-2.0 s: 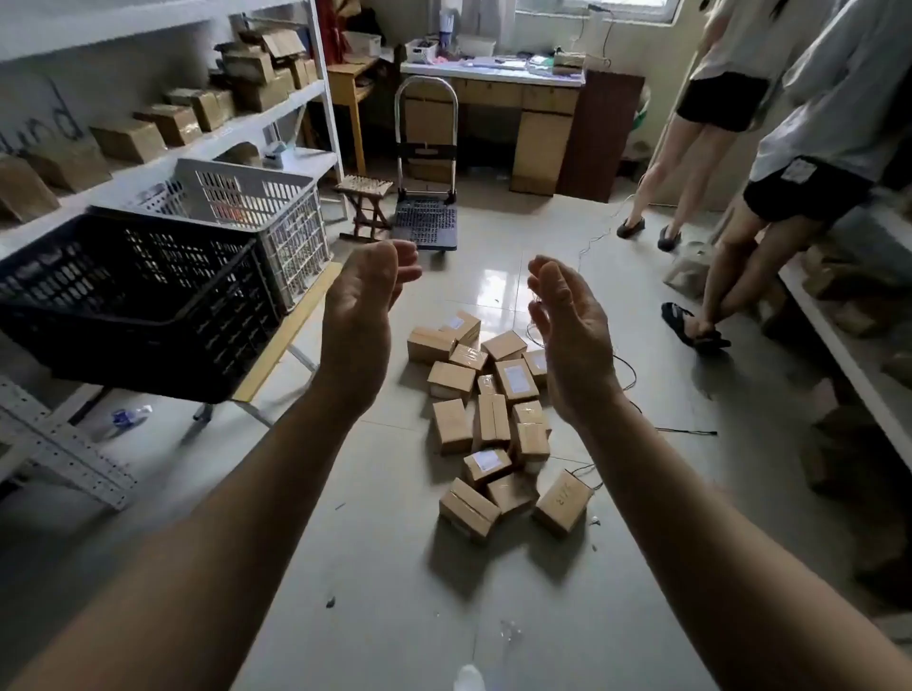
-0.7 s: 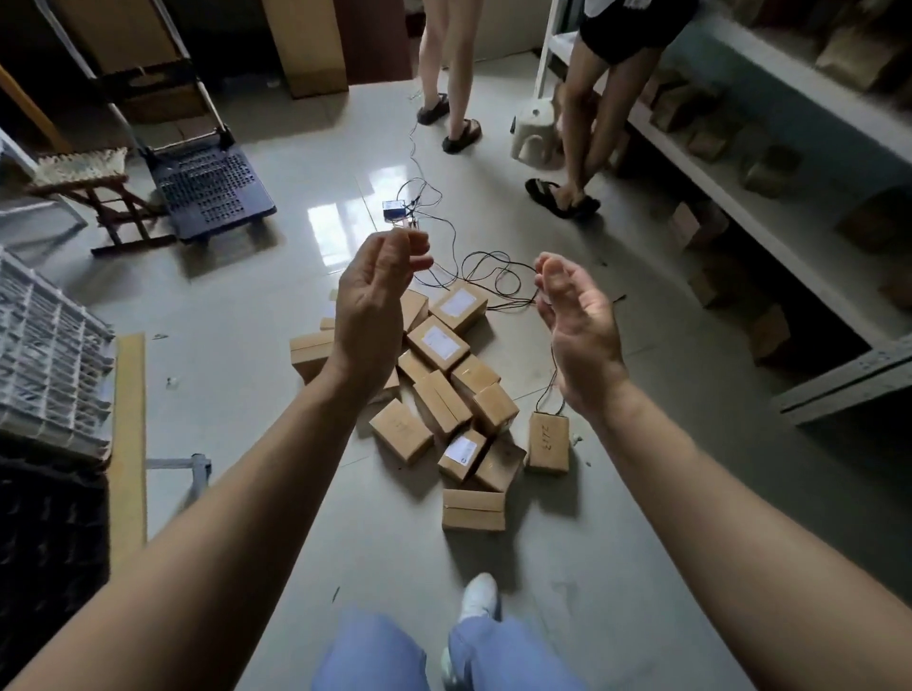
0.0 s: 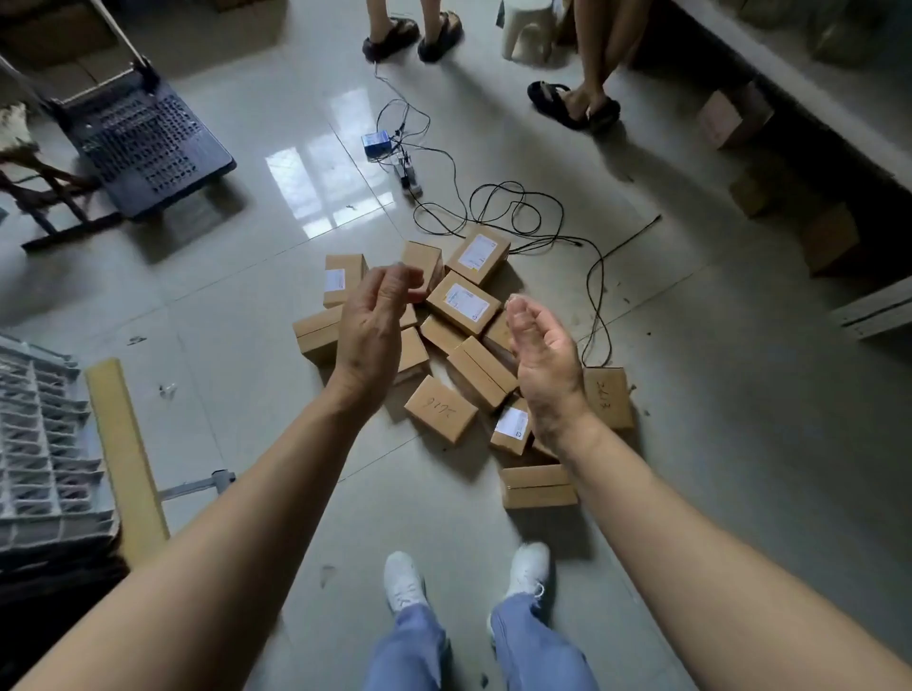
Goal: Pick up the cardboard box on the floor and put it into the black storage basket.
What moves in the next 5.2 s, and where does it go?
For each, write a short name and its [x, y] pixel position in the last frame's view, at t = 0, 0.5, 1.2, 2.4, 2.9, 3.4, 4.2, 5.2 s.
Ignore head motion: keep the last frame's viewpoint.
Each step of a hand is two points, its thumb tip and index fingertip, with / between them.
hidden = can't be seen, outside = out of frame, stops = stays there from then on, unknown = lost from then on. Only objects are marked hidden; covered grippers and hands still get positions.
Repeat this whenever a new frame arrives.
cardboard box marked 2616: [440, 409] [440, 409] [442, 410] [435, 347] [364, 224] outside hidden outside
left hand: [400, 267]/[425, 276] [408, 369]/[421, 374] [429, 384]/[425, 393] [384, 329]/[399, 339] [201, 186]/[255, 215] unknown
right hand: [504, 304]/[501, 303] [475, 387]/[474, 383] [457, 399]/[461, 413] [482, 330]/[470, 342] [461, 158]/[432, 202] outside unknown

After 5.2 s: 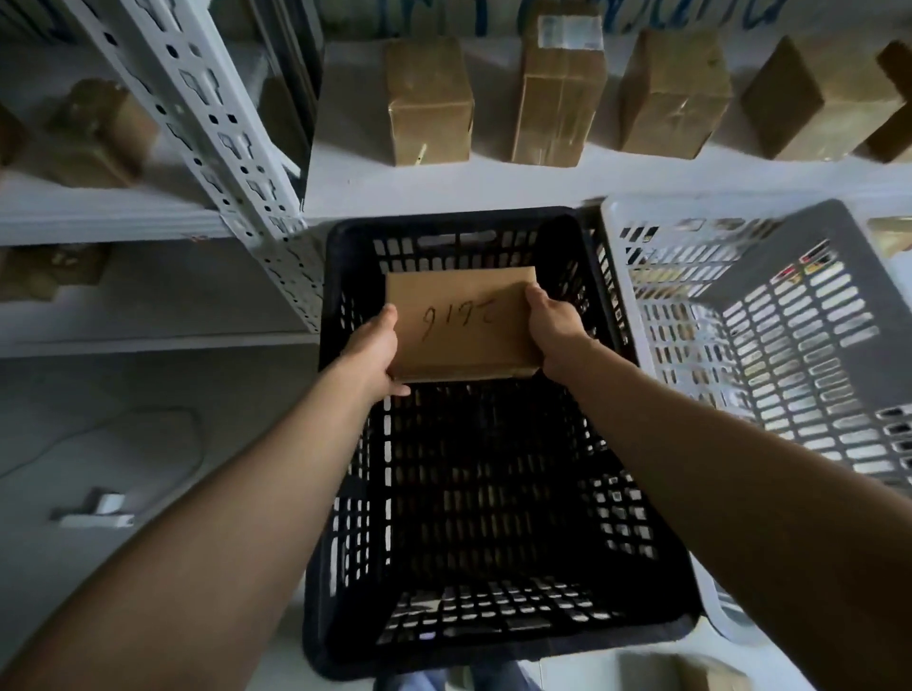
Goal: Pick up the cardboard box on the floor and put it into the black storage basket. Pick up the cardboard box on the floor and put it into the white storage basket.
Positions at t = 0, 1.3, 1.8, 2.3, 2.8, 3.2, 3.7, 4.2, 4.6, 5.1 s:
cardboard box marked 2616: [462, 323] [434, 345] [430, 364] [419, 347] [427, 366] [427, 366] [427, 366] hidden hidden hidden
left hand: [392, 301]/[387, 321] [397, 360]/[398, 361] [393, 358]/[392, 374] [386, 344]/[388, 359] [394, 230]/[412, 245] outside unknown
right hand: [529, 277]/[517, 308] [485, 322]/[496, 317] [464, 347]/[463, 364] [448, 345]/[439, 355] [460, 226]/[452, 246] outside unknown

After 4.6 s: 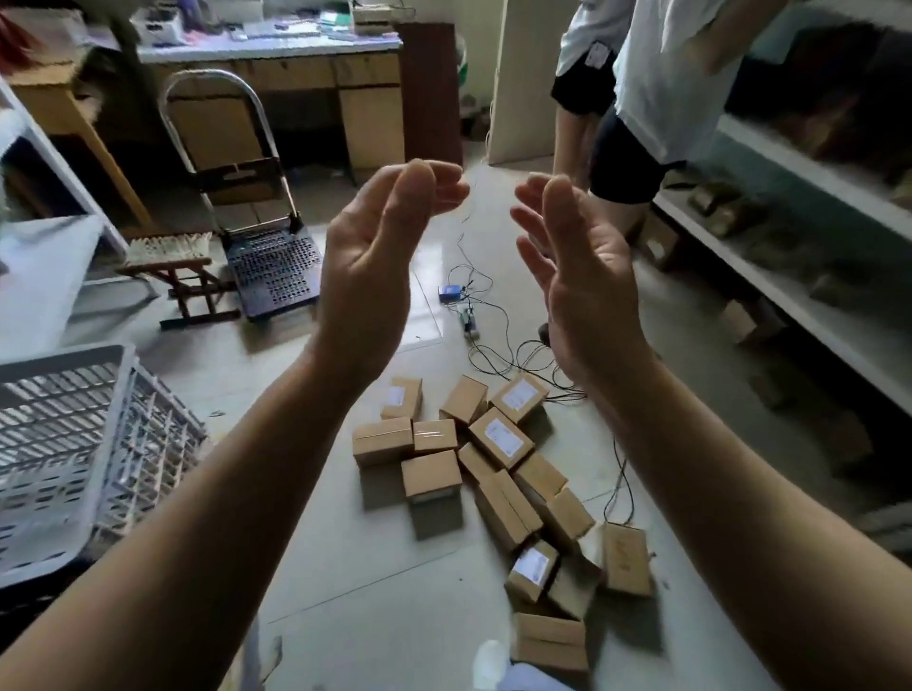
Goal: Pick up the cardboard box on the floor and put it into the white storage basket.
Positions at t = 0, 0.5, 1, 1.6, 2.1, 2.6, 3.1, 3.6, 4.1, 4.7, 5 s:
cardboard box with white shipping label: [502, 437] [502, 437] [502, 437] [502, 437] [502, 437] [501, 436] [500, 443] [509, 426] [510, 380] [492, 254] [457, 237]
left hand: [412, 185]/[463, 185] [499, 157]/[525, 178] [516, 177]/[540, 186] [518, 255]/[527, 267] [489, 365]/[495, 374] [493, 408]/[492, 415] [486, 417]/[482, 425] [494, 398]/[488, 410] [491, 346]/[486, 361] [453, 206]/[450, 229] [420, 170]/[425, 197]
right hand: [547, 198]/[515, 192] [583, 200]/[572, 211] [577, 219]/[574, 233] [558, 290]/[556, 295] [532, 401]/[529, 410] [523, 432]/[515, 440] [517, 441]/[518, 455] [533, 425]/[532, 434] [543, 374]/[542, 384] [532, 224]/[526, 239] [508, 170]/[494, 211]

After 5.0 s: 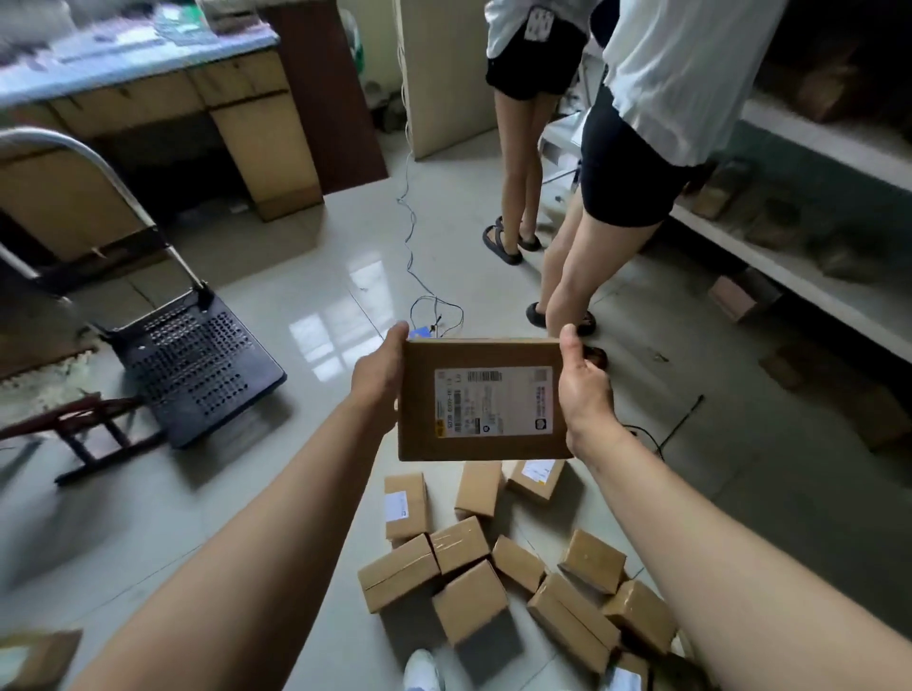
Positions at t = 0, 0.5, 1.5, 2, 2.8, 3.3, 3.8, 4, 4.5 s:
cardboard box with white shipping label: [482, 399] [389, 400] outside hidden hidden hidden outside outside outside
left hand: [403, 322]/[418, 353] [296, 390]/[294, 392] outside unknown
right hand: [566, 316]/[541, 364] [462, 319]/[469, 356] [151, 582]/[121, 596] outside unknown

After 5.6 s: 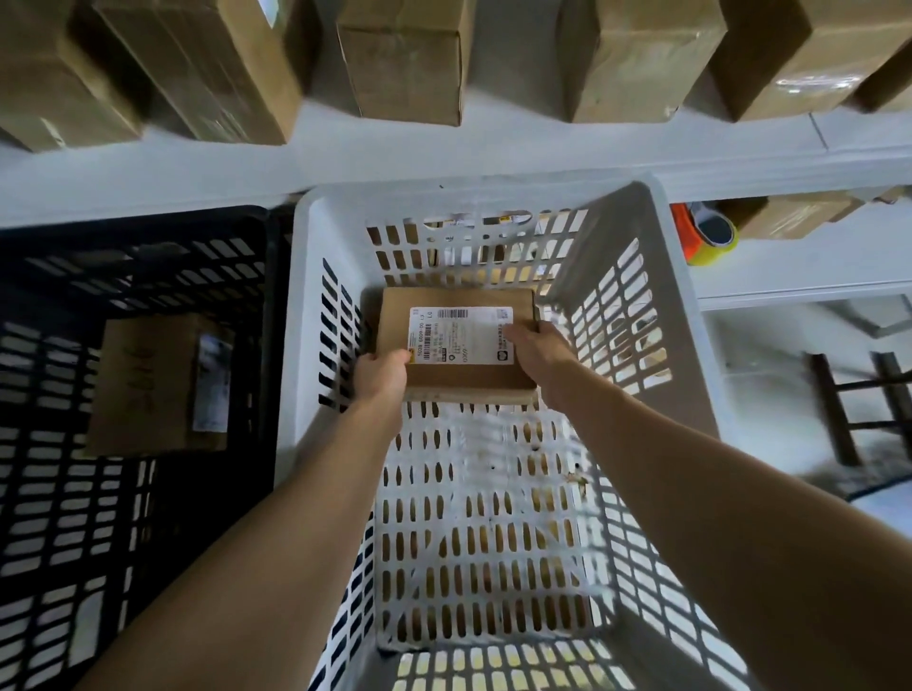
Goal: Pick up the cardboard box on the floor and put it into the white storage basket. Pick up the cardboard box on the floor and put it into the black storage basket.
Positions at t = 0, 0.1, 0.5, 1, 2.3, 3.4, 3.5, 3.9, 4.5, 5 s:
cardboard box with white shipping label: [457, 342] [458, 343] [463, 349] [435, 358] hidden hidden hidden hidden hidden hidden
left hand: [407, 352]/[392, 352] [404, 352]/[383, 348] [401, 355]/[396, 361] [380, 345]/[399, 354] unknown
right hand: [508, 330]/[511, 331] [513, 339]/[528, 330] [533, 328]/[550, 322] [472, 364]/[486, 393] unknown

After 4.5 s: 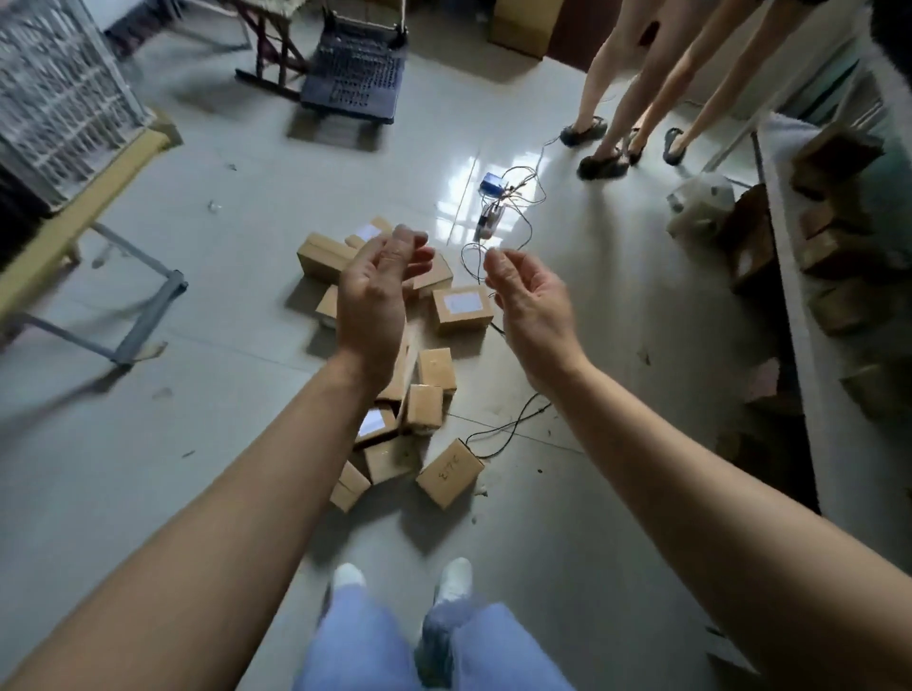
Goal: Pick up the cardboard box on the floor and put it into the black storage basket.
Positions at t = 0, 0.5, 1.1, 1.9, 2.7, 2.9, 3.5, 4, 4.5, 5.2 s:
cardboard box marked 2613: [450, 473] [450, 473] [450, 473] [453, 456] [195, 236] outside hidden hidden outside outside
left hand: [399, 231]/[428, 240] [328, 370]/[351, 372] [420, 457]/[425, 461] [424, 459]/[430, 462] outside/[55, 258] outside unknown
right hand: [490, 256]/[477, 258] [426, 359]/[423, 355] [455, 428]/[458, 429] [464, 420]/[471, 436] [283, 93]/[249, 154] outside unknown

